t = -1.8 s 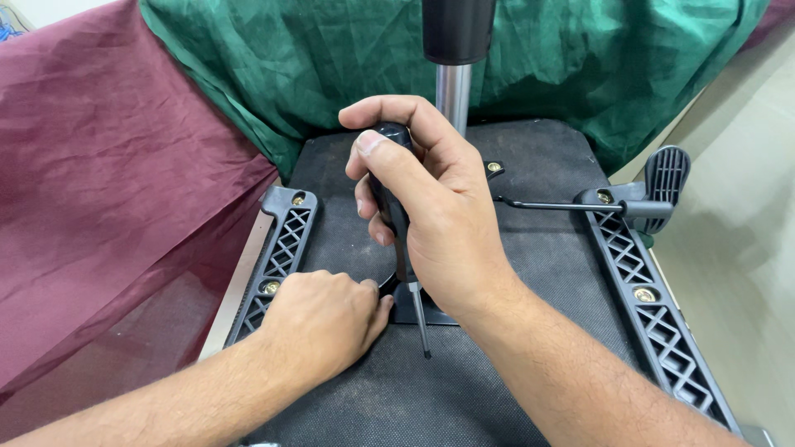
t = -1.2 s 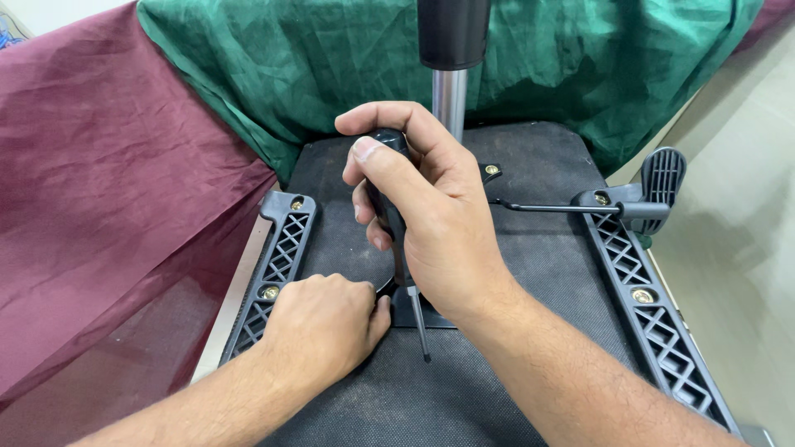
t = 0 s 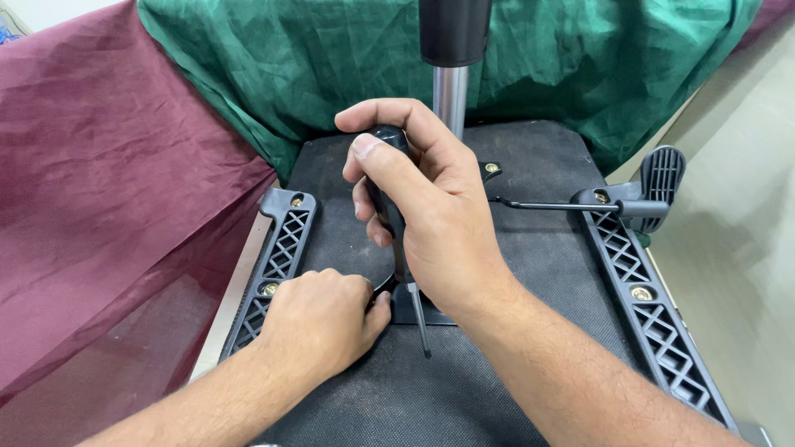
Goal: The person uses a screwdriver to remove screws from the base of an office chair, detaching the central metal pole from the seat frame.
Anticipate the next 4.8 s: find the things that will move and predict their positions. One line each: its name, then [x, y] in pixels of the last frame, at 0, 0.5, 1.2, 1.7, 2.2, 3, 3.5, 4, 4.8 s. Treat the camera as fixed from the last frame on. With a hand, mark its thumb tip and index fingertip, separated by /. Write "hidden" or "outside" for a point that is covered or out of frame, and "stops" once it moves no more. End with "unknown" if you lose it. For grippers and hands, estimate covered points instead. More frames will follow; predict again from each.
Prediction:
left hand: [389, 298]/[351, 320] [390, 299]/[352, 321] [390, 308]/[351, 312] [379, 316]/[375, 301] [385, 317]/[372, 301] [379, 321]/[374, 307] [378, 325]/[374, 304] [382, 320]/[370, 299] [388, 317]/[369, 305]

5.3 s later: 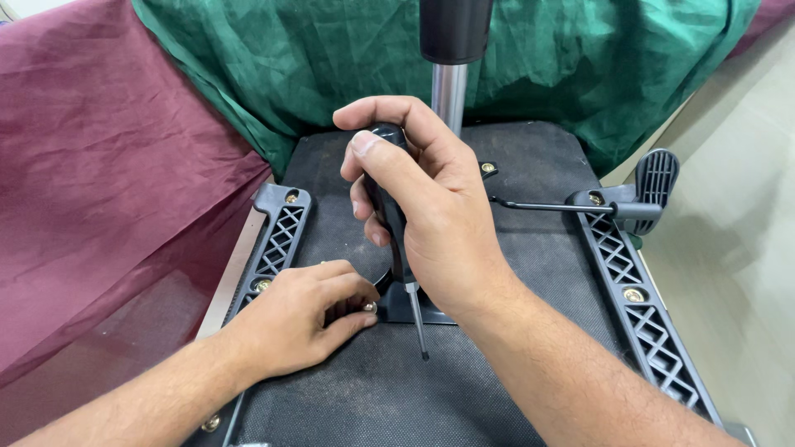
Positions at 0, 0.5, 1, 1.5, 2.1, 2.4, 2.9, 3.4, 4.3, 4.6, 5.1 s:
black-handled screwdriver: [397, 238] [399, 237] [400, 236] [398, 236] [387, 235] [385, 241] [379, 239] [377, 237] [372, 234] [382, 230] [382, 234]
left hand: [373, 321]/[368, 303] [378, 322]/[370, 297] [381, 319]/[360, 303] [371, 321]/[375, 307] [370, 317]/[366, 302] [377, 320]/[364, 304] [384, 322]/[354, 306] [379, 323]/[365, 300] [380, 320]/[372, 305] [392, 320]/[362, 303] [381, 319]/[361, 305]
right hand: [366, 142]/[342, 120] [367, 139]/[343, 119] [367, 138]/[343, 119] [367, 137]/[345, 121] [357, 139]/[337, 123] [351, 142]/[333, 126] [343, 144]/[326, 127] [338, 146]/[325, 131] [335, 148]/[323, 129] [329, 155]/[321, 137] [326, 153]/[319, 137]

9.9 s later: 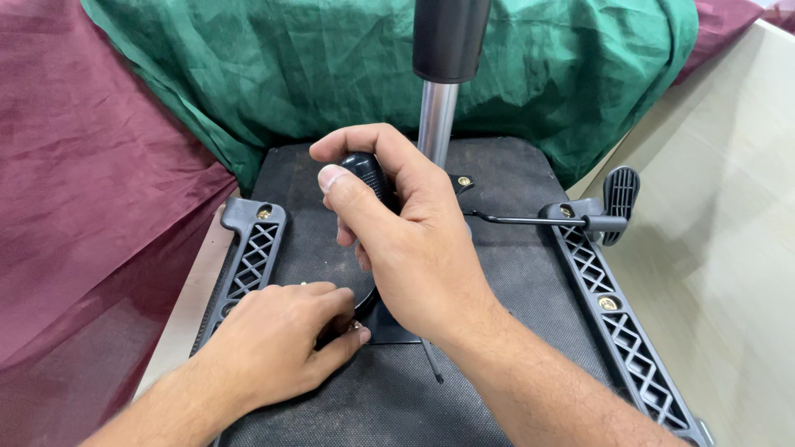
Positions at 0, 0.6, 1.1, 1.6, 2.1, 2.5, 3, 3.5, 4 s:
left hand: [364, 338]/[340, 326] [371, 325]/[337, 330] [365, 337]/[360, 322] [367, 336]/[352, 322] [368, 331]/[338, 329] [368, 322]/[335, 335] [364, 334]/[342, 319] [367, 337]/[337, 328] [366, 338]/[340, 332]

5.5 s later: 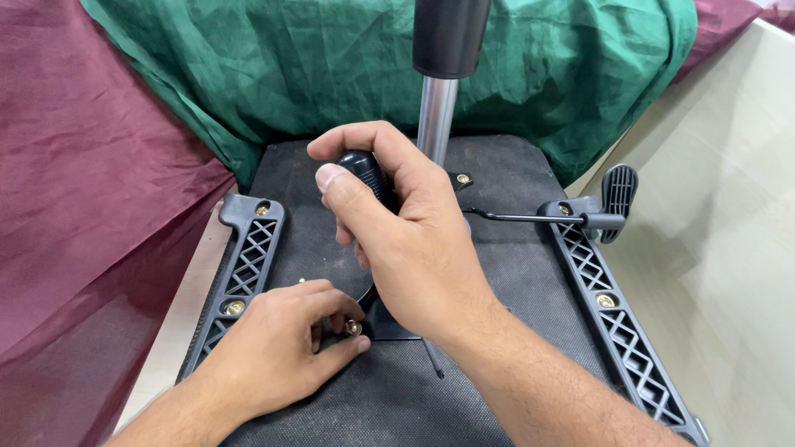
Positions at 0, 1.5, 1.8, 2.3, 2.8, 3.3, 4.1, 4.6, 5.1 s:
black-handled screwdriver: [388, 253] [395, 302] [395, 304] [395, 305] [395, 307] [396, 308] [525, 217] [497, 92] [411, 114]
brass screw with washer: [353, 328] [312, 283] [307, 297] [312, 301] [319, 305] [312, 310] [322, 314] stops
left hand: [367, 342]/[357, 323] [321, 297]/[320, 278] [321, 306]/[316, 298] [332, 312]/[324, 298] [334, 319]/[331, 308] [331, 327]/[328, 311] [374, 244]/[379, 215] [395, 153]/[404, 131] [374, 164]/[374, 139]
right hand: [325, 176]/[312, 155] [337, 199]/[316, 187] [338, 196]/[317, 189] [338, 201]/[318, 194] unknown

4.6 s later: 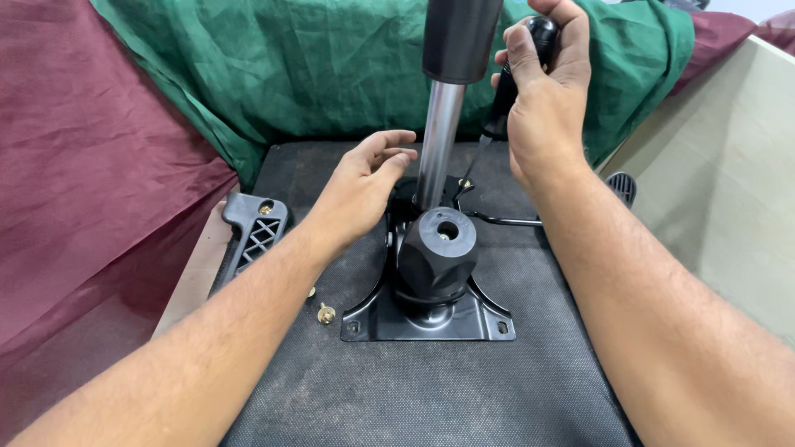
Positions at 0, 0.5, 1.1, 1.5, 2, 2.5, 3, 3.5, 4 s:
black-handled screwdriver: [504, 102] [419, 120] [401, 110] [393, 108] [383, 101] [371, 95] [365, 95] stops
left hand: [403, 158]/[412, 137] [379, 169]/[379, 144] [360, 168]/[367, 159] [364, 172]/[366, 163] [353, 167]/[362, 162] [361, 165]/[359, 157] stops
right hand: [518, 33]/[530, 12] [429, 50]/[445, 38] [400, 81]/[413, 64] [385, 83]/[398, 63] [372, 87]/[396, 42] [355, 74]/[369, 10] [351, 69]/[358, 11] [351, 22]/[353, 20] [370, 4]/[353, 46]

